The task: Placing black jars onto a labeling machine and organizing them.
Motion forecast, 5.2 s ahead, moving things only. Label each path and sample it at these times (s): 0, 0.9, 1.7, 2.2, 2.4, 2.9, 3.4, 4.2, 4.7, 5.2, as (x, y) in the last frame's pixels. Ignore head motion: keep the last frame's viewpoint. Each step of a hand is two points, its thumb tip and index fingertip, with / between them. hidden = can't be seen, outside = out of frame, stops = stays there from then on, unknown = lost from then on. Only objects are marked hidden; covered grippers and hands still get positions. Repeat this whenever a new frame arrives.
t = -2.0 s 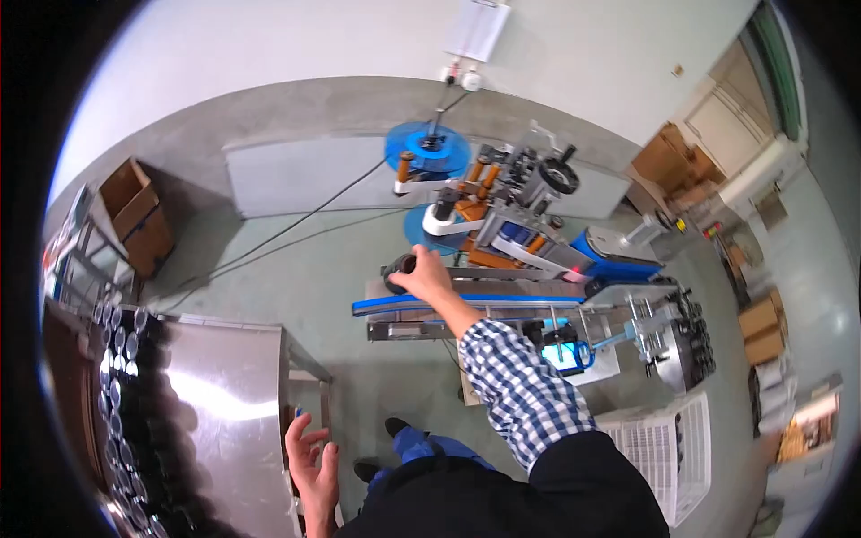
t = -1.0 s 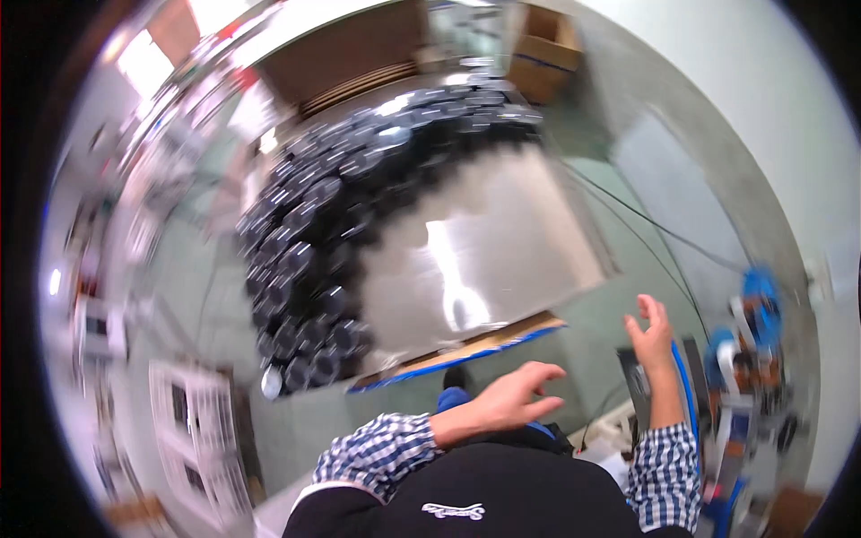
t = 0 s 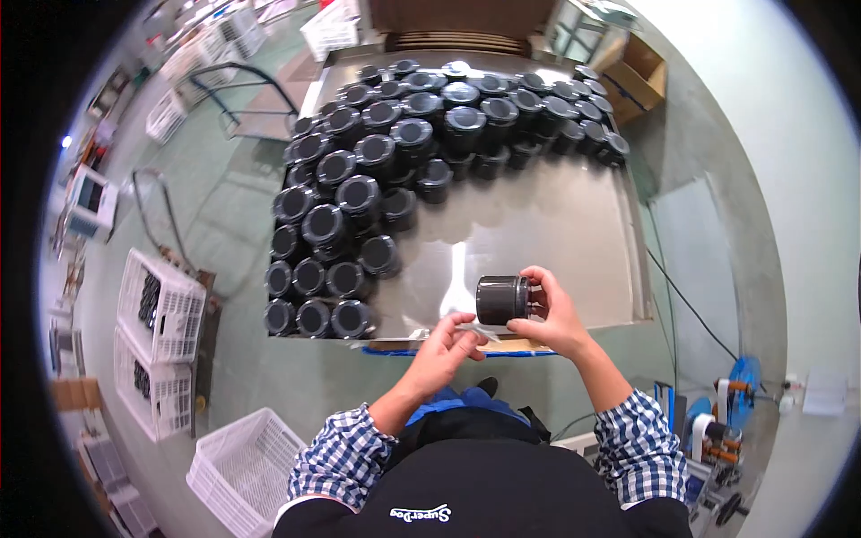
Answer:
black jar: (503, 300) (677, 404) (705, 415) (707, 445) (705, 454) (705, 430) hidden hidden hidden hidden
black jar: (359, 200) (359, 200) (359, 200) (359, 200) (359, 200) (359, 200) (359, 200) (342, 195) (439, 271) (628, 380)
left hand: (476, 333)/(476, 314) (585, 423)/(624, 380) (608, 449)/(653, 345) (615, 460)/(680, 406) (624, 454)/(670, 385) (600, 411)/(611, 377) (574, 397)/(576, 368) (434, 359)/(433, 342) (392, 277)/(450, 274) (592, 421)/(614, 326)
right hand: (512, 327)/(525, 275) (619, 441)/(648, 355) (621, 458)/(676, 384) (624, 481)/(674, 412) (626, 475)/(670, 422) (695, 422)/(709, 426) (679, 462)/(694, 462) (359, 220)/(354, 172) (469, 311)/(478, 220) (617, 435)/(667, 340)

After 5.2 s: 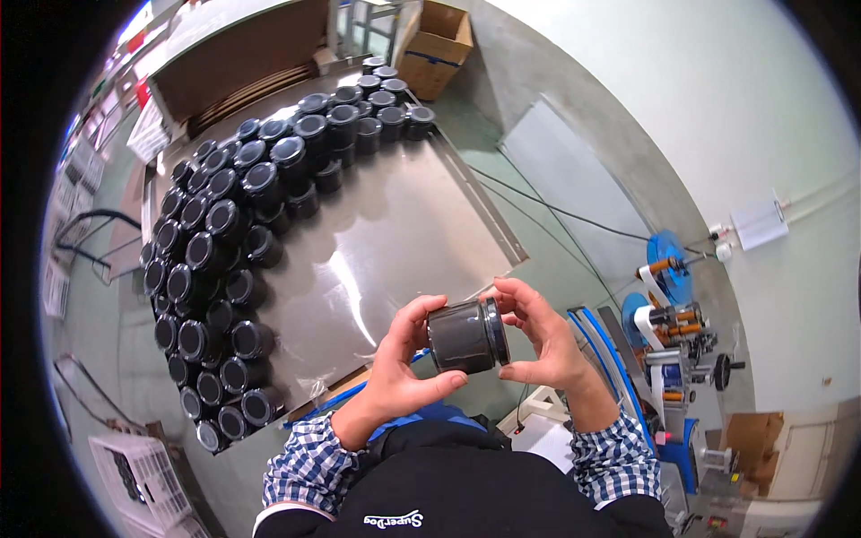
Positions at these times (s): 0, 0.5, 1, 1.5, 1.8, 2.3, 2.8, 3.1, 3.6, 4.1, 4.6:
black jar: (467, 336) (539, 344) (619, 298) (616, 339) hidden hidden hidden hidden hidden hidden hidden
black jar: (199, 342) (199, 342) (199, 342) (199, 342) (199, 342) (199, 342) (208, 334) (284, 329) (455, 338) (524, 347) (587, 297)
left hand: (464, 380)/(441, 296) (517, 378)/(519, 310) (503, 359)/(503, 311) (486, 362)/(484, 323) (482, 363)/(477, 325) (381, 368)/(365, 343) (324, 370)/(318, 353) (280, 342)/(306, 326) (444, 369)/(437, 303) (500, 381)/(510, 326) (494, 353)/(489, 293)
right hand: (499, 379)/(500, 279) (552, 381)/(557, 296) (611, 306)/(629, 291) (611, 337)/(633, 338) (626, 355)/(644, 349) (284, 306)/(263, 269) (228, 345)/(213, 303) (306, 351)/(280, 292) (478, 382)/(472, 301) (535, 387)/(537, 307) (588, 319)/(606, 286)

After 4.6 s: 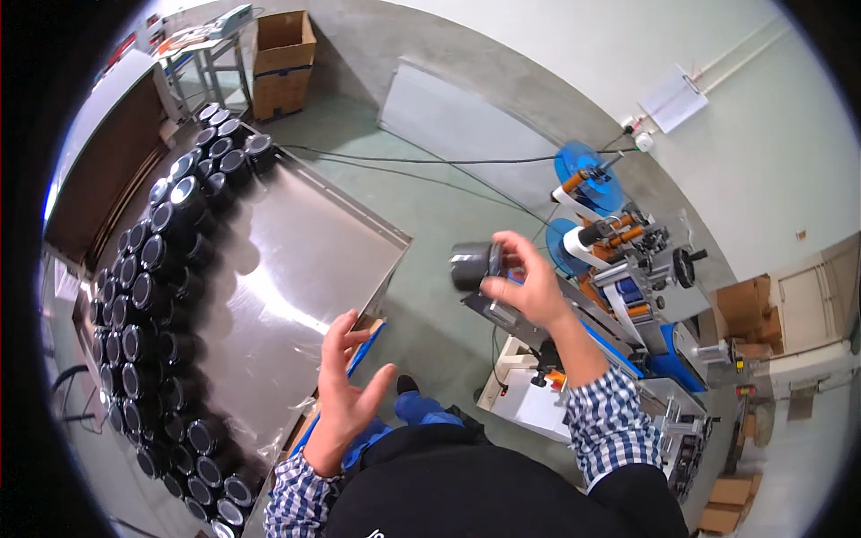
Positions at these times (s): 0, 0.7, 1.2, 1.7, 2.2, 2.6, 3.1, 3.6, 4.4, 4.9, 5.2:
black jar: (207, 434) (207, 434) (207, 434) (208, 419) (251, 402) (327, 369) (391, 354) (542, 259) hidden hidden hidden
black jar: (242, 490) (242, 490) (242, 490) (242, 490) (242, 490) (242, 490) (242, 490) (242, 490) (242, 490) (229, 463) (219, 446)
left hand: (394, 369)/(356, 314) (381, 372)/(358, 340) (336, 399)/(317, 381) (291, 419)/(282, 408) (271, 400)/(268, 352) (365, 401)/(317, 332) (387, 381)/(387, 367) (396, 371)/(383, 331) (343, 381)/(326, 361) (301, 419)/(293, 413) (297, 411)/(291, 403)
right hand: (488, 289)/(500, 241) (566, 295)/(590, 284) (284, 357)/(258, 337) (235, 405)/(207, 389) (318, 407)/(268, 343) (397, 392)/(362, 301) (433, 388)/(401, 307) (534, 261)/(556, 248) (426, 250)/(420, 228) (257, 441)/(233, 444) (259, 426)/(227, 407)

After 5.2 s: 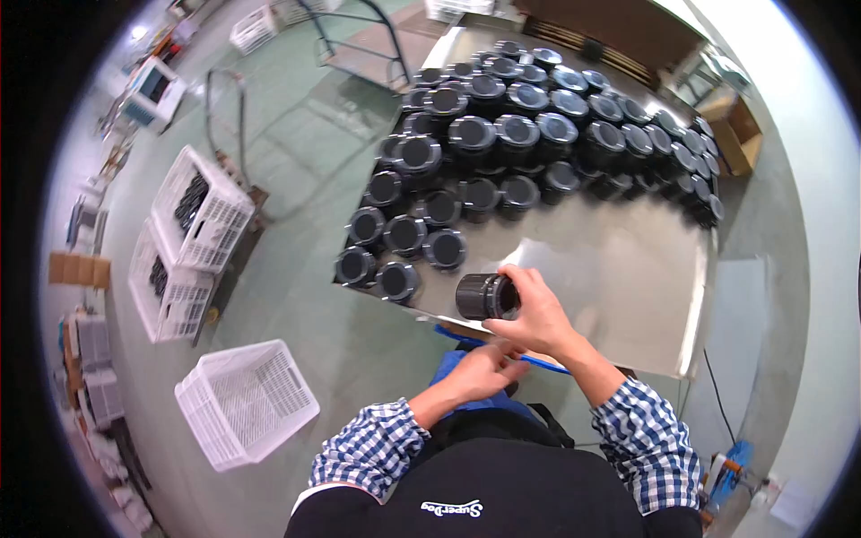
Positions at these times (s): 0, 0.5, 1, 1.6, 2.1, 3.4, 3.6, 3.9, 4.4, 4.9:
black jar: (486, 297) (743, 481) (733, 507) (745, 517) (730, 529) (718, 522) (717, 523) (717, 523) (721, 529) (722, 530)
left hand: (528, 365)/(526, 349) (679, 427)/(672, 398) (698, 460)/(679, 466) (700, 508)/(697, 474) (700, 511)/(668, 502) (678, 466)/(676, 507) (677, 463)/(680, 509) (677, 464)/(680, 512) (695, 476)/(685, 509) (696, 518)/(695, 502)
right hand: (497, 324)/(504, 271) (652, 486)/(716, 415) (671, 524)/(711, 465) outside/(722, 479) outside/(712, 490) (699, 532)/(716, 508) (695, 533)/(715, 510) (697, 533)/(715, 511) outside/(713, 521) outside/(717, 528)

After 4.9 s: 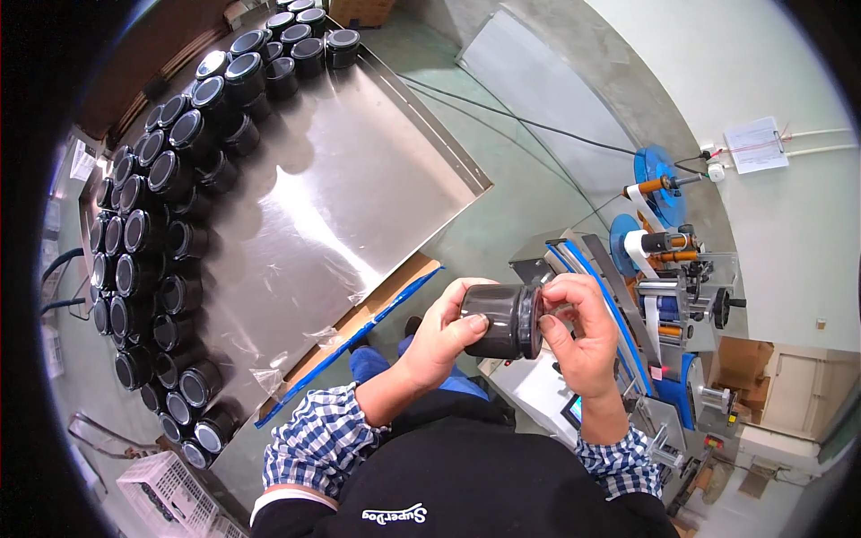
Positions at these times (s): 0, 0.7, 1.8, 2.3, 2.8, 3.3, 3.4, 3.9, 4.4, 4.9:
black jar: (500, 321) (489, 318) (437, 345) (411, 330) (360, 357) (338, 372) (330, 372) (337, 381) (341, 391) (350, 390)
left hand: (485, 318)/(499, 288) (477, 322)/(477, 305) (435, 353)/(450, 336) (437, 371)/(400, 290) (405, 383)/(339, 310) (389, 396)/(316, 317) (380, 398)/(307, 314) (378, 408)/(316, 316) (383, 414)/(336, 326) (373, 421)/(355, 307)
right hand: (541, 319)/(547, 291) (528, 307)/(527, 293) (449, 310)/(452, 313) (444, 363)/(443, 334) (401, 395)/(398, 382) (388, 409)/(383, 399) (388, 413)/(382, 403) (390, 422)/(371, 408) (394, 428)/(391, 416) (394, 414)/(392, 410)

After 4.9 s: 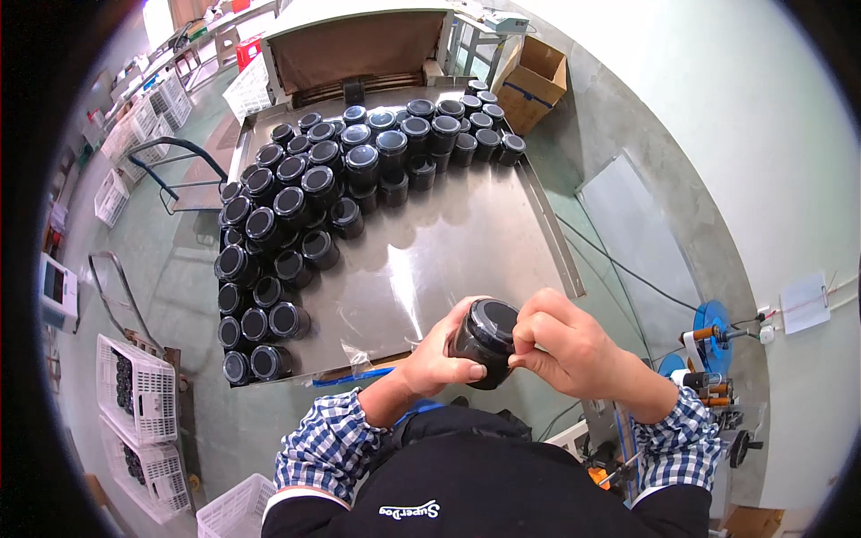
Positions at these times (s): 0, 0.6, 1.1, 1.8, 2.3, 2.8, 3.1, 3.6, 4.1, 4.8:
black jar: (486, 342) (492, 323) (466, 320) (475, 298) (482, 283) (484, 297) (473, 290) (479, 277) (482, 282) (468, 290)
left hand: (486, 374)/(501, 304) (478, 343)/(513, 302) (394, 305)/(509, 307) (422, 292)/(490, 284) (481, 299)/(481, 253) (434, 285)/(509, 274) (430, 284)/(498, 270) (475, 295)/(472, 247) (459, 284)/(497, 252) (432, 293)/(483, 257)
right hand: (514, 363)/(525, 348) (523, 332)/(530, 326) (529, 322)/(540, 316) (518, 293)/(529, 305) (514, 288)/(534, 303) (524, 304)/(549, 314) (527, 295)/(538, 300) (509, 280)/(529, 290) (532, 278)/(541, 302) (536, 291)/(545, 295)

